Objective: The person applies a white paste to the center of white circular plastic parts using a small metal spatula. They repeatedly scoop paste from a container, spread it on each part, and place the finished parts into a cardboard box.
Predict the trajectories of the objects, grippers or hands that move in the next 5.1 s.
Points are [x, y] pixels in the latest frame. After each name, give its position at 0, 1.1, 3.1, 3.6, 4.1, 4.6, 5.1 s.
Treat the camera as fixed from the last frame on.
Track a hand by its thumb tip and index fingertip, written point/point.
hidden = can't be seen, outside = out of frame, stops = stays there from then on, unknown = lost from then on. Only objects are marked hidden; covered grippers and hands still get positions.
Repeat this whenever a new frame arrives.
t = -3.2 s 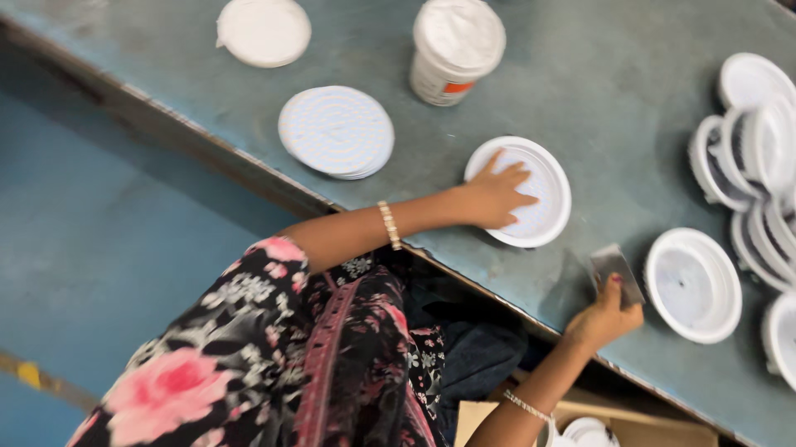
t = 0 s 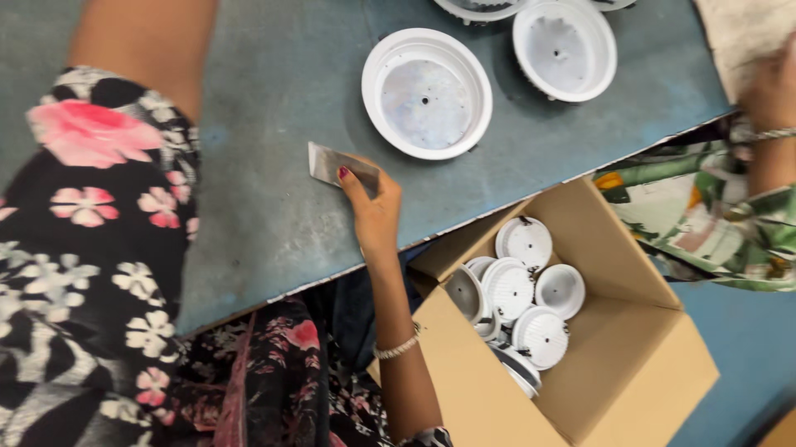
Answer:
small metal spatula: [342, 169] [295, 118] hidden hidden [188, 183] [168, 205] [219, 172]
white round plastic housing: hidden [211, 195] [187, 187] [198, 189] [182, 204] [183, 201] [189, 193]
right hand: [344, 172]/[345, 159] [288, 121]/[298, 102] unknown

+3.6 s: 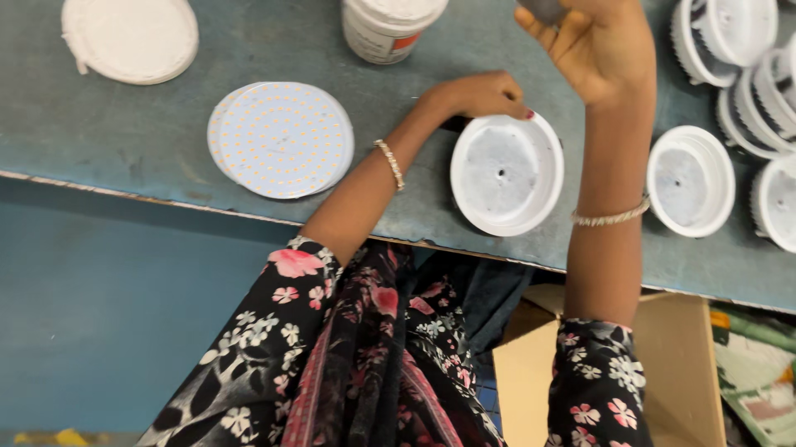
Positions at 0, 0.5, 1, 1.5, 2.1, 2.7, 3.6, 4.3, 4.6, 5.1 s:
small metal spatula: hidden [546, 173] [511, 178] [554, 173] [533, 150] [512, 206] [513, 217] [527, 194] [502, 225] [507, 214]
left hand: [528, 116]/[498, 116] [522, 118]/[488, 126] [521, 117]/[502, 128] [533, 116]/[501, 124] [535, 119]/[501, 122] [533, 119]/[503, 124] [527, 125]/[501, 132] [526, 128]/[499, 133] [526, 128]/[496, 129] [525, 129]/[494, 127]

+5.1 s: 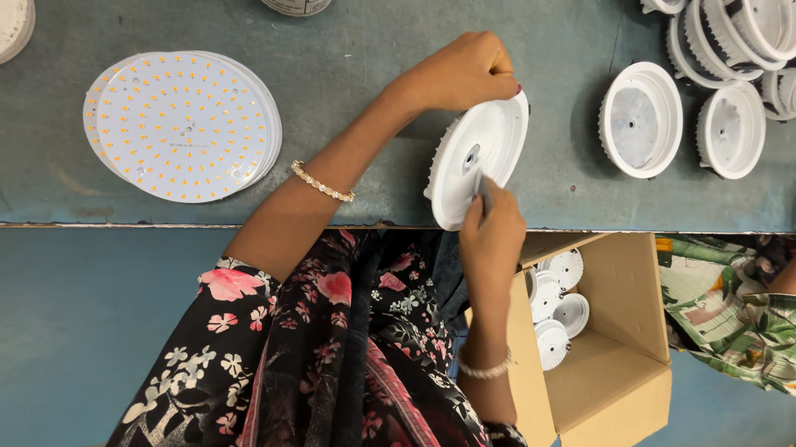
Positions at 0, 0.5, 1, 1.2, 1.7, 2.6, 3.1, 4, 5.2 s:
small metal spatula: [484, 192] [522, 136] [459, 218] [494, 170] [485, 220] [528, 150] [525, 162] [511, 179] [471, 197]
right hand: [482, 195]/[486, 180] [511, 134]/[521, 143] [458, 211]/[446, 184] [493, 178]/[483, 152] [485, 224]/[467, 203] [516, 151]/[508, 127] [524, 173]/[516, 151] [509, 183]/[507, 160] [467, 196]/[471, 174]

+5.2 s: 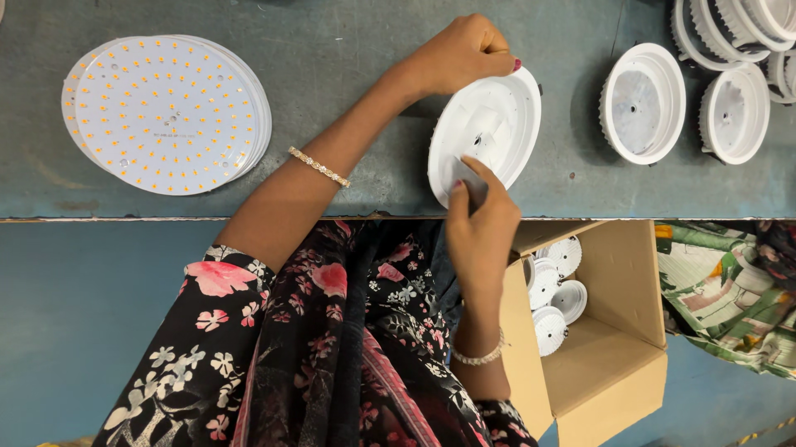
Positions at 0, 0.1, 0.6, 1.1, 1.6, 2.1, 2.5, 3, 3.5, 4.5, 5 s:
small metal spatula: [470, 184] [475, 161] [545, 127] [556, 126] [484, 160] [560, 173] [546, 171] [523, 207] [559, 47] hidden hidden
white round plastic housing: [484, 138] [484, 138] [491, 137] [495, 138] [494, 138] [494, 118] stops
round LED board with metal back: [167, 115] [167, 115] [167, 115] [167, 115] [167, 115] [167, 115] [167, 115] [176, 97] [303, 196] [308, 175] [316, 181]
left hand: [508, 64]/[466, 67] [510, 64]/[466, 66] [514, 62]/[471, 68] [518, 62]/[471, 66] [515, 61]/[468, 65] [503, 18]/[472, 22] [308, 87]/outside [281, 131]/outside [250, 229]/[308, 91] [237, 177]/[336, 107] [236, 187]/[338, 111]
right hand: [465, 183]/[470, 161] [471, 168]/[472, 145] [540, 132]/[542, 113] [548, 130]/[550, 117] [479, 164]/[472, 141] [565, 176]/[566, 164] [559, 177]/[569, 166] [534, 214]/[532, 187] [568, 55]/[572, 22] unknown

